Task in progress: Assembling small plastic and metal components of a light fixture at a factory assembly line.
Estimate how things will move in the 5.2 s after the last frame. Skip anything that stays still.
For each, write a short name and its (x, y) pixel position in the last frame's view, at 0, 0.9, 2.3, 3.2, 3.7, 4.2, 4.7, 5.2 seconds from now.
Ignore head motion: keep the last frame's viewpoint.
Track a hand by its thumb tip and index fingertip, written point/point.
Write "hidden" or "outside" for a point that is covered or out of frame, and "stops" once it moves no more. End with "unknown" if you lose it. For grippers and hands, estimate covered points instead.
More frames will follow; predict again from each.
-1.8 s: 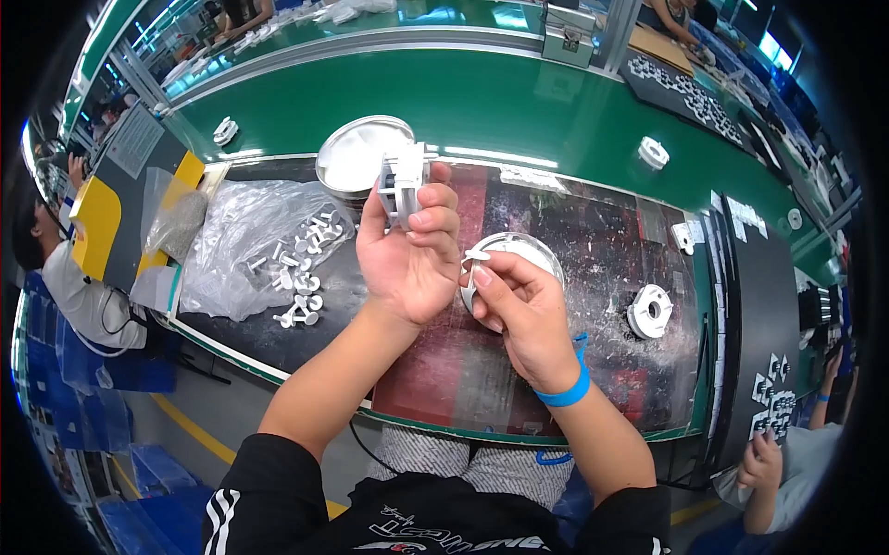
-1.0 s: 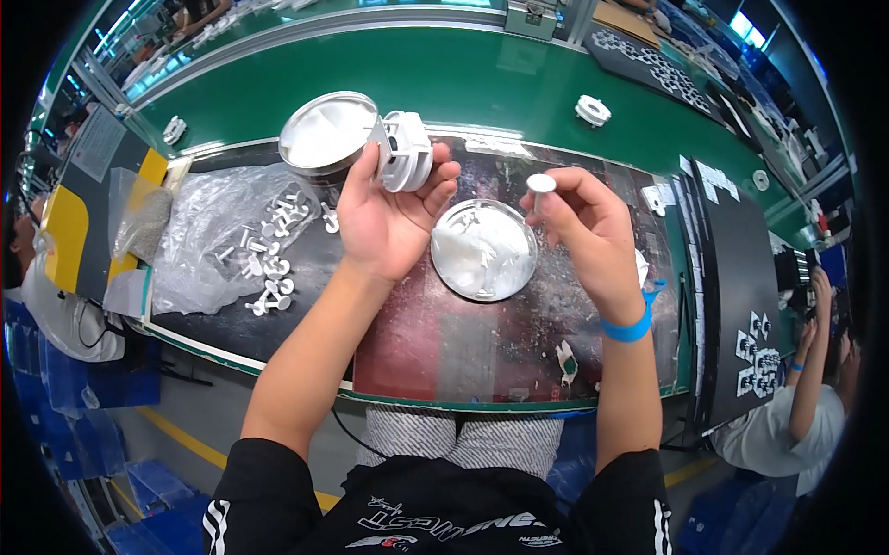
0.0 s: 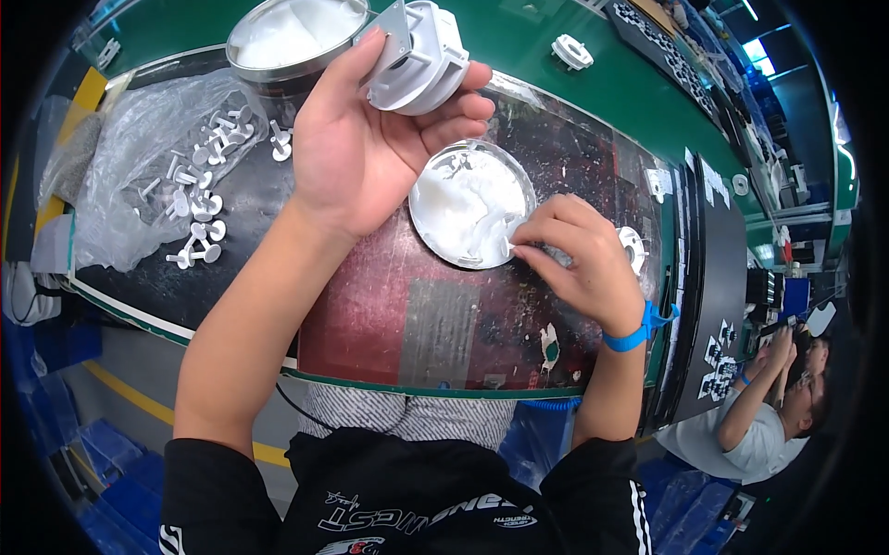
white plastic housing with metal plate: (417, 55) (413, 59) (545, 117) (556, 250) (553, 258) (635, 218) (614, 39) outside
white plastic pin: (508, 246) (509, 236) (576, 192) (590, 187) (599, 208) (556, 169) hidden hidden
round white plastic housing: (571, 53) (571, 53) (571, 53) (571, 53) (571, 53) (571, 53) (571, 53) outside
left hand: (354, 35)/(449, 39) (354, 35)/(449, 39) (490, 115)/(510, 111) (556, 249)/(551, 217) (556, 244)/(554, 228) (545, 206)/(547, 144) (502, 31)/(481, 34) outside
right hand: (529, 252)/(528, 238) (528, 245)/(529, 235) (581, 200)/(586, 176) (598, 198)/(596, 175) (590, 219)/(609, 198) (613, 202)/(623, 153) (584, 180)/(587, 157) (590, 184)/(593, 161)

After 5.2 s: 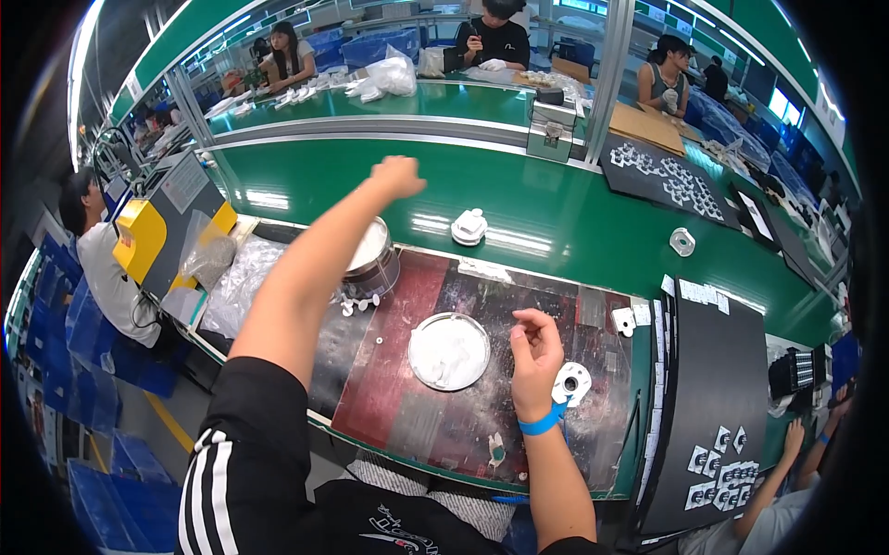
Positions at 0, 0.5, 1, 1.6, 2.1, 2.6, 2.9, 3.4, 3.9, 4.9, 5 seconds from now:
round white plastic housing: (354, 193) (349, 173) (410, 268) (482, 387) (437, 338) (395, 298) (385, 277) (416, 292) (424, 300) (378, 287) (344, 281)
metal plate with black lens: hidden hidden hidden (701, 463) (700, 454) (457, 331) (448, 314) (477, 306) (444, 315) (431, 303) (424, 297)
left hand: (421, 185)/(409, 178) (356, 193)/(344, 185) (392, 253)/(427, 271) (460, 361)/(485, 345) (446, 309)/(470, 303) (463, 335)/(453, 285) (449, 318)/(432, 277) (448, 312)/(451, 292) (442, 307)/(467, 301) (455, 303)/(466, 297) (451, 295)/(457, 285)
right hand: (515, 332)/(517, 316) (510, 335)/(511, 320) (498, 333)/(500, 313) (454, 402)/(493, 377) (698, 457)/(713, 450) (487, 355)/(489, 333) (451, 352)/(485, 295) (484, 335)/(511, 305) (461, 349)/(463, 323) (464, 343)/(475, 323) (428, 345)/(423, 330)

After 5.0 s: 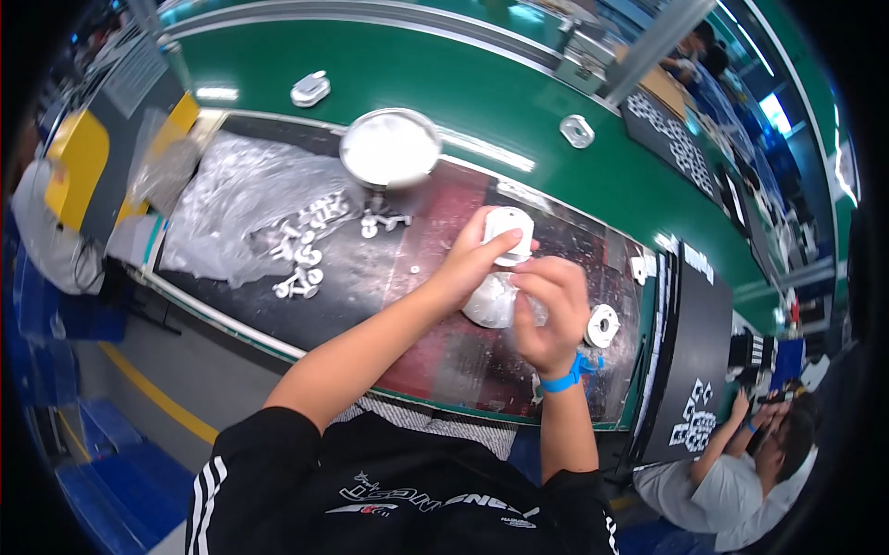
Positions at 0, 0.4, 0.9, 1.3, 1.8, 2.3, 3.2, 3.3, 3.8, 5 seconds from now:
round white plastic housing: (508, 236) (473, 235) (446, 195) (483, 188) (515, 203) (502, 204) (498, 200) (499, 199) (539, 236) (535, 263)
metal plate with black lens: (507, 233) (498, 229) (468, 198) (449, 184) (458, 186) (464, 191) (465, 187) (465, 187) (522, 244) (525, 271)
white plastic pin: hidden hidden (399, 320) (487, 357) (516, 310) (489, 322) (501, 309) (507, 306) (557, 242) (553, 253)
left hand: (518, 229)/(515, 215) (515, 226)/(515, 211) (476, 194)/(487, 182) (432, 175)/(480, 172) (430, 175)/(479, 174) (445, 177)/(485, 178) (448, 176)/(488, 177) (449, 176)/(489, 177) (520, 245)/(521, 222) (530, 272)/(528, 253)
right hand: (512, 292)/(517, 277) (372, 239)/(372, 236) (424, 331)/(418, 321) (498, 366)/(502, 360) (521, 319)/(525, 306) (501, 332)/(505, 327) (513, 324)/(514, 309) (519, 322)/(522, 302) (560, 258)/(562, 230) (558, 266)/(563, 251)

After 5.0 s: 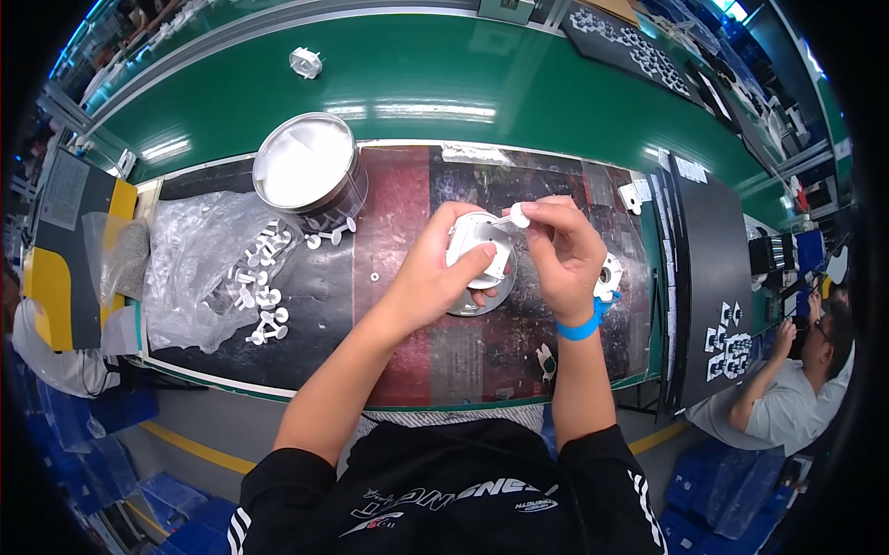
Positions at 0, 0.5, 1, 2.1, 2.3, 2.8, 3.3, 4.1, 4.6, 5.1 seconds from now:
round white plastic housing: (478, 250) (492, 246) (466, 96) (405, 79) stops
white plastic pin: (515, 216) (492, 217) hidden hidden hidden hidden hidden hidden hidden hidden
round white plastic housing: (306, 62) (306, 62) (306, 62) (258, 49) (234, 56) (654, 314) (665, 336) (533, 270) (497, 256) (499, 276)
metal plate with black lens: hidden hidden hidden hidden hidden hidden (716, 366) (537, 288) (526, 272) (501, 260)
left hand: (493, 247)/(488, 223) (485, 239)/(476, 211) (467, 97)/(453, 100) (239, 71)/(235, 67) (225, 89)/(234, 65) (439, 190)/(500, 191) (461, 209)/(482, 181) (514, 280)/(478, 202) (513, 274)/(477, 204) (479, 231)/(499, 213)
right hand: (527, 229)/(525, 212) (526, 220)/(522, 196) (524, 213)/(521, 199) (510, 230)/(504, 220) (509, 226)/(502, 217) (576, 323)/(577, 312) (709, 373)/(719, 371) (536, 308)/(552, 281) (506, 299)/(536, 249) (525, 287)/(522, 255)

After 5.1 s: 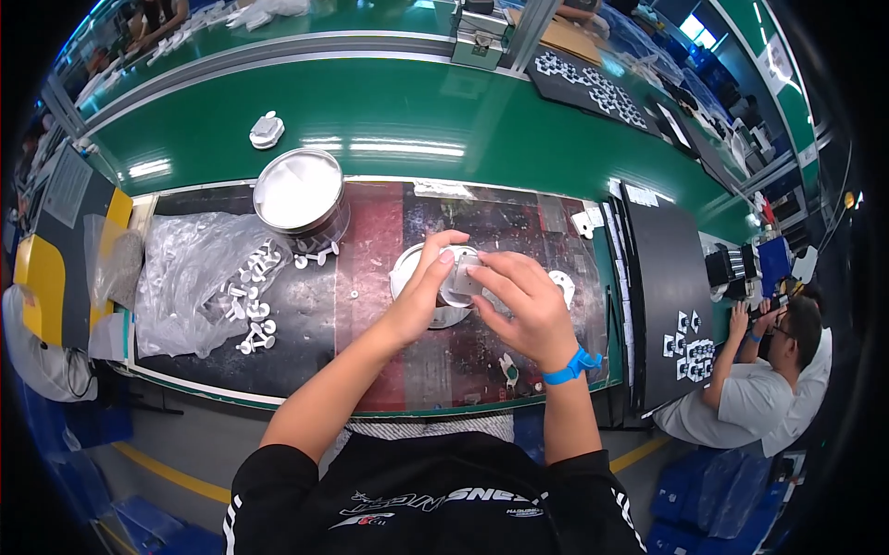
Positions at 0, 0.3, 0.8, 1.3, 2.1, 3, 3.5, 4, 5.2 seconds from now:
round white plastic housing: (460, 275) (460, 275) (464, 281) (465, 286) (419, 224) (421, 223) (398, 213) stops
metal plate with black lens: (464, 276) (464, 276) (467, 280) (469, 285) (418, 223) (420, 222) (396, 211) stops
white plastic pin: hidden hidden hidden hidden hidden hidden (386, 365) (449, 347) (445, 316)
left hand: (445, 253)/(463, 239) (447, 253)/(467, 246) (452, 266)/(467, 251) (452, 269)/(477, 257) (422, 218)/(419, 198) (420, 216)/(418, 196) (395, 207)/(394, 188) stops
right hand: (485, 298)/(481, 270) (485, 301)/(477, 274) (481, 304)/(479, 278) (483, 313)/(477, 289) (317, 320)/(298, 308) (299, 297)/(293, 296) (403, 370)/(397, 361) (463, 350)/(464, 345) (455, 321)/(451, 313)

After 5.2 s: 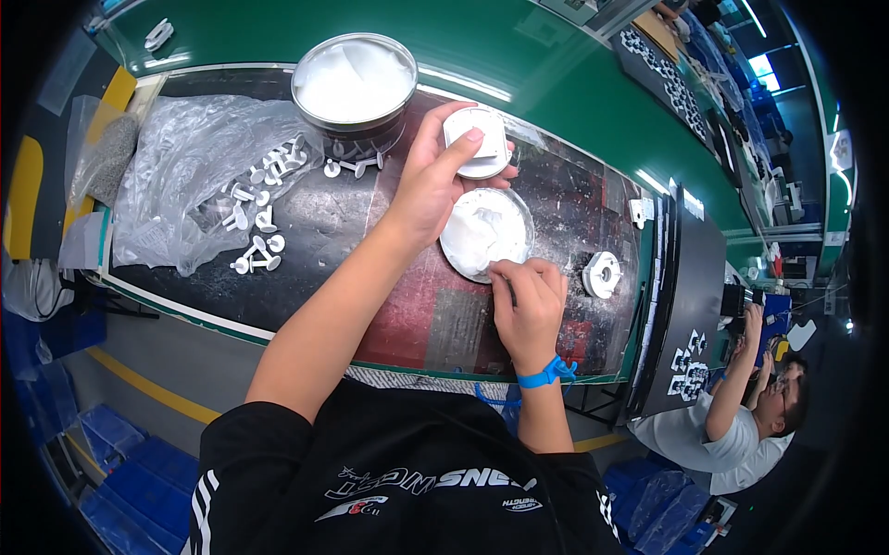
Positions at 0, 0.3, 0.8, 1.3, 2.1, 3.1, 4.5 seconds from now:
round white plastic housing: (476, 142) (490, 149) (552, 222) (552, 245) (551, 249) (539, 200) (673, 167)
metal plate with black lens: (476, 139) (481, 146) (527, 223) (538, 249) (539, 251) (530, 201) hidden
white plastic pin: (490, 271) (545, 262) (587, 249) (587, 217) (586, 222) (549, 186) hidden
left hand: (478, 130)/(475, 111) (484, 138)/(484, 116) (540, 230)/(541, 181) (548, 258)/(554, 214) (553, 256)/(555, 219) (538, 214)/(538, 160) (577, 284)/(616, 273)
right hand: (499, 278)/(499, 269) (545, 275)/(557, 240) (590, 259)/(594, 233) (589, 230)/(597, 210) (588, 234)/(597, 215) (584, 201)/(585, 184) (561, 394)/(577, 395)

